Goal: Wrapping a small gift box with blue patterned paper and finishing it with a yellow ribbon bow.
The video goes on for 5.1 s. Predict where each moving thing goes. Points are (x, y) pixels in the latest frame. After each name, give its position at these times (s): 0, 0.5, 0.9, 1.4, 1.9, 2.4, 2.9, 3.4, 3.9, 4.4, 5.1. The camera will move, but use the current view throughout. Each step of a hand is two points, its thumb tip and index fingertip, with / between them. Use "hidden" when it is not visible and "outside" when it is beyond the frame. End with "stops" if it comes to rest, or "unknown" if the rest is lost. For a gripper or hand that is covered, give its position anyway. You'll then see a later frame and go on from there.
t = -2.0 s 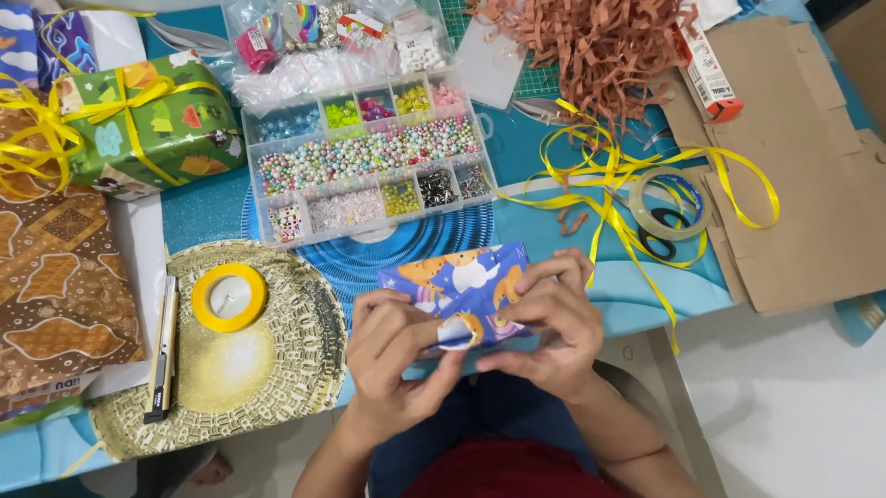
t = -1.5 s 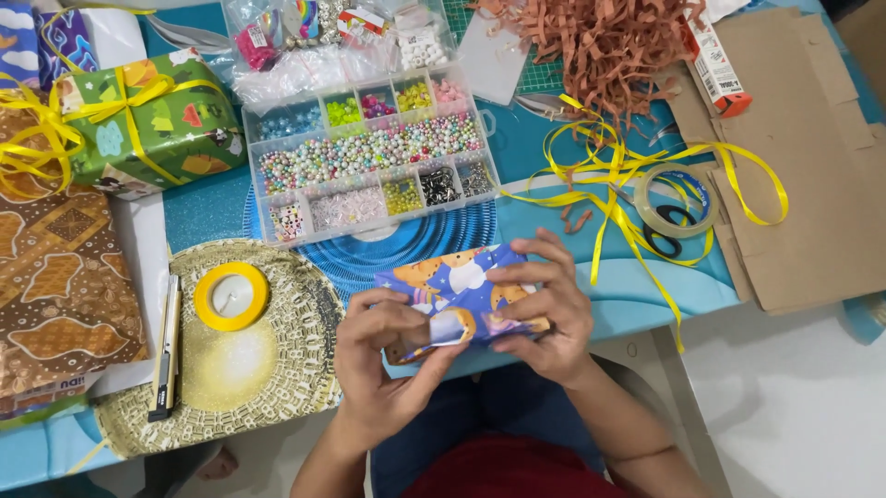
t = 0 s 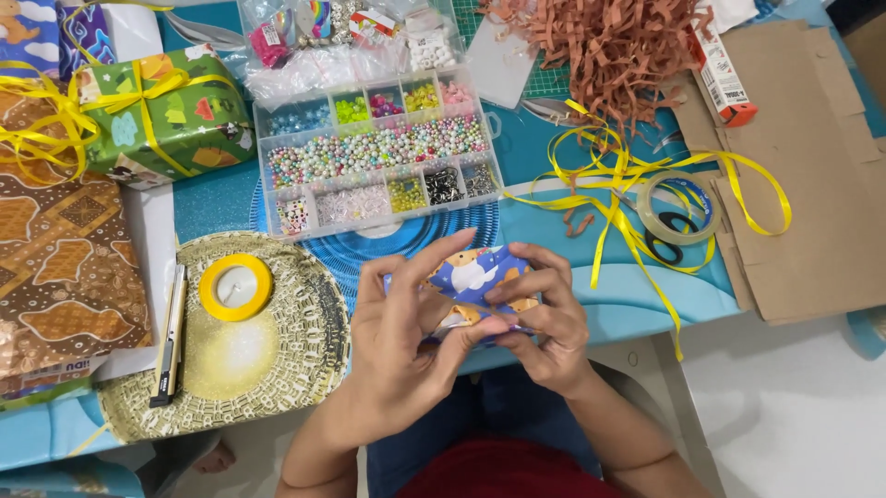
gift box in blue patterned paper: (471, 290) (461, 294) (460, 285) (460, 290) (456, 291) (450, 287) (451, 295) (453, 296) (454, 318) (400, 285) (395, 289)
left hand: (493, 313)/(470, 252) (484, 328)/(460, 308) (471, 318)/(468, 323) (463, 324)/(401, 370) (446, 339)/(434, 334) (416, 321)/(399, 332) (403, 308)/(390, 283) (439, 331)/(440, 276) (448, 373)/(390, 264) (459, 345)/(459, 334) (483, 343)/(461, 293)
right hand: (502, 338)/(504, 327) (499, 338)/(499, 321) (498, 337)/(501, 326) (499, 340)/(494, 323) (502, 329)/(505, 318) (511, 305)/(523, 308) (520, 294)/(533, 278) (481, 338)/(473, 278) (481, 346)/(480, 260) (485, 314)/(481, 306) (477, 331)/(472, 325)

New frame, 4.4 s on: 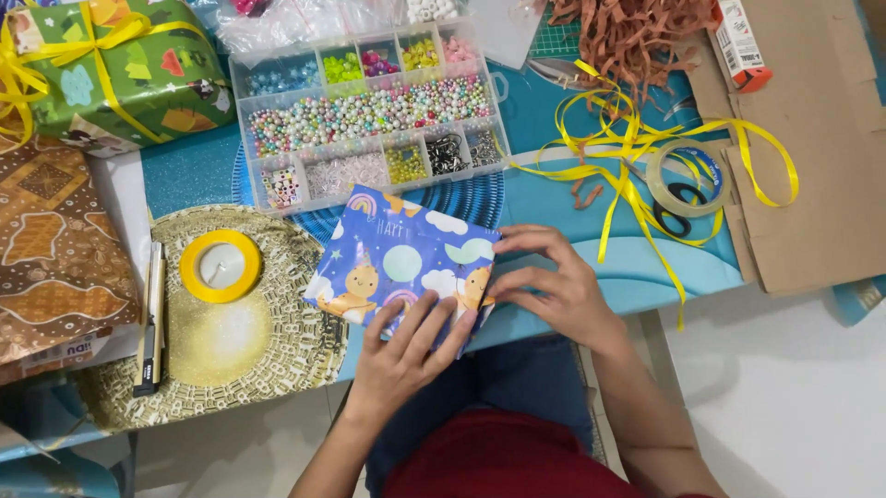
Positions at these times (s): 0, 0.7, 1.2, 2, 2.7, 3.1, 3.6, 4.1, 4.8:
clear tape roll: (688, 177) (688, 177) (688, 177) (688, 177) (696, 172) (558, 286) (535, 318) (538, 312) (542, 327)
left hand: (465, 327)/(469, 316) (493, 325)/(472, 274) (470, 308)/(471, 272) (473, 312)/(468, 287) (544, 403)/(484, 272) (584, 375)/(533, 271) (557, 348)/(522, 273) (557, 344)/(532, 270) (573, 374)/(561, 298)
right hand: (496, 295)/(492, 287) (487, 313)/(482, 306) (478, 303)/(473, 306) (471, 299)/(471, 286) (676, 196)/(685, 185) (585, 341)/(584, 318) (569, 367)/(575, 310) (547, 357)/(558, 328) (581, 341)/(568, 341)

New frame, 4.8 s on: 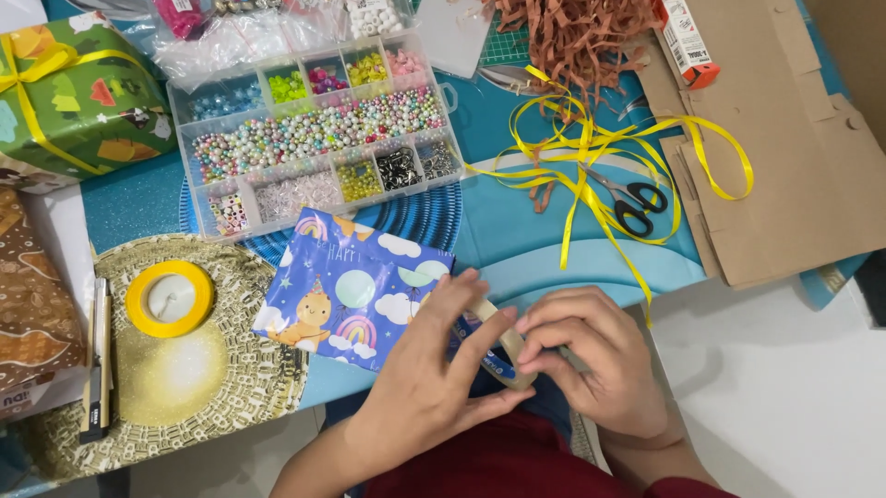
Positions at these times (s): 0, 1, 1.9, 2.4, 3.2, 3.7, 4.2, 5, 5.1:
clear tape roll: (496, 343) (523, 392) (516, 376) (515, 380) (517, 388) (511, 386) (520, 369) (627, 174) (621, 177)
black-handled scissors: (627, 201) (627, 201) (673, 289) (609, 347) (603, 347) (655, 333) (619, 202) stops
left hand: (532, 389)/(511, 312) (551, 388)/(550, 322) (549, 370)/(548, 303) (549, 373)/(550, 307) (553, 384)/(556, 312) (545, 383)/(537, 290) (564, 389)/(509, 291) (498, 356)/(494, 312) (496, 351)/(499, 315)
right hand: (532, 357)/(524, 355) (534, 315)/(581, 257) (656, 315)/(657, 248) (621, 391)/(588, 335) (620, 394)/(581, 336) (644, 353)/(624, 318) (606, 234)/(599, 221) (597, 215)/(605, 186) (574, 281)/(554, 253)

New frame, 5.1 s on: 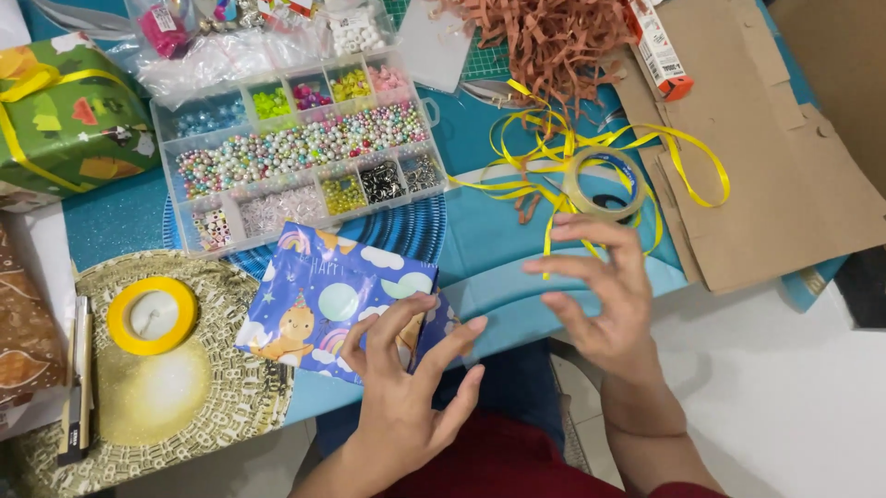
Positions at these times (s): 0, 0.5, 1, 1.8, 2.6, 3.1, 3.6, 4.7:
left hand: (477, 361)/(479, 324) (443, 360)/(465, 333) (414, 329)/(401, 313) (390, 344)/(384, 332) (395, 351)/(392, 323) (400, 356)/(392, 332) (400, 358)/(393, 335) (392, 357)/(390, 337)
right hand: (550, 290)/(532, 263) (468, 354)/(466, 351) (462, 390)/(475, 351) (449, 384)/(452, 396) (457, 391)/(448, 377) (436, 365)/(430, 357) (426, 344)/(431, 347) (437, 366)/(433, 357)

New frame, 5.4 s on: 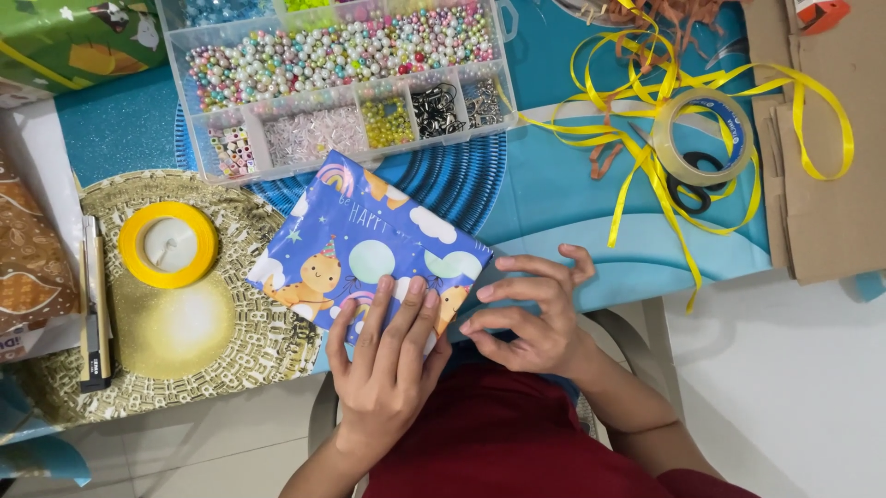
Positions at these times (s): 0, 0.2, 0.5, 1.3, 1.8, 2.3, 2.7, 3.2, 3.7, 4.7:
gift box in blue patterned paper: (371, 255) (371, 255) (370, 254) (370, 255) (370, 255) (371, 256) (372, 254) (368, 258) (420, 250) (435, 258)
left hand: (434, 317)/(435, 298) (436, 319)/(436, 296) (434, 318)/(434, 296) (437, 319)/(437, 297) (436, 320)/(438, 296) (438, 315)/(439, 294) (442, 318)/(439, 294) (484, 352)/(420, 301) (394, 324)/(321, 280) (367, 300)/(326, 226)
right hand: (465, 327)/(470, 323) (472, 335)/(474, 326) (471, 334)/(477, 328) (462, 330)/(472, 323) (462, 327)/(469, 316) (449, 310)/(462, 306) (457, 303)/(459, 302) (460, 262)/(469, 220) (507, 326)/(529, 251) (544, 244)/(528, 201)

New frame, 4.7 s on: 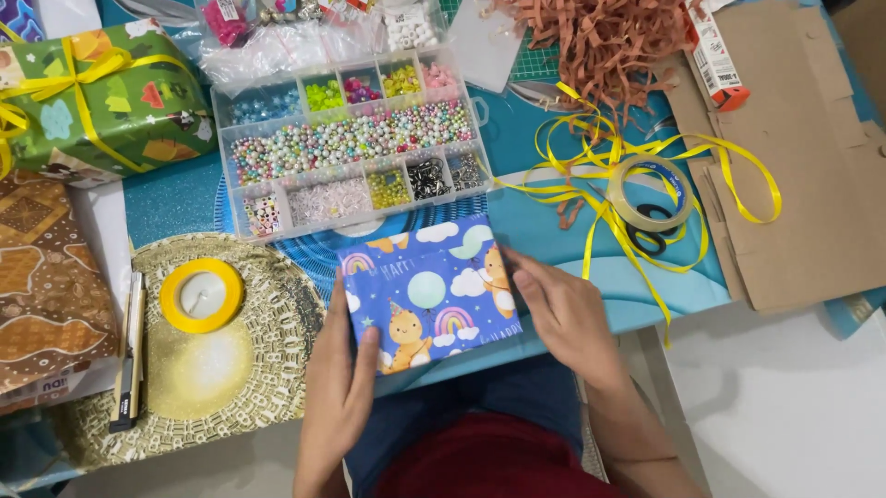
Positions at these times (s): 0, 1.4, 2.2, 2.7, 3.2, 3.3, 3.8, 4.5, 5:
gift box in blue patterned paper: (429, 293) (452, 287) stops
clear tape roll: (651, 192) (651, 192) (651, 192) (651, 192) (651, 192) (651, 192) (723, 149) (699, 164) (699, 164)
long yellow ribbon strand: (601, 194) (601, 194) (654, 225) (597, 288) (563, 328) (565, 326) (546, 300) (465, 291) (461, 263)
right hand: (520, 280)/(507, 247) (788, 285)/(773, 295) (746, 248)/(748, 249) (601, 345)/(587, 346) (578, 296)/(594, 263) (596, 267)/(607, 243) (736, 181)/(712, 174) outside/(851, 192) (686, 229)/(682, 193)

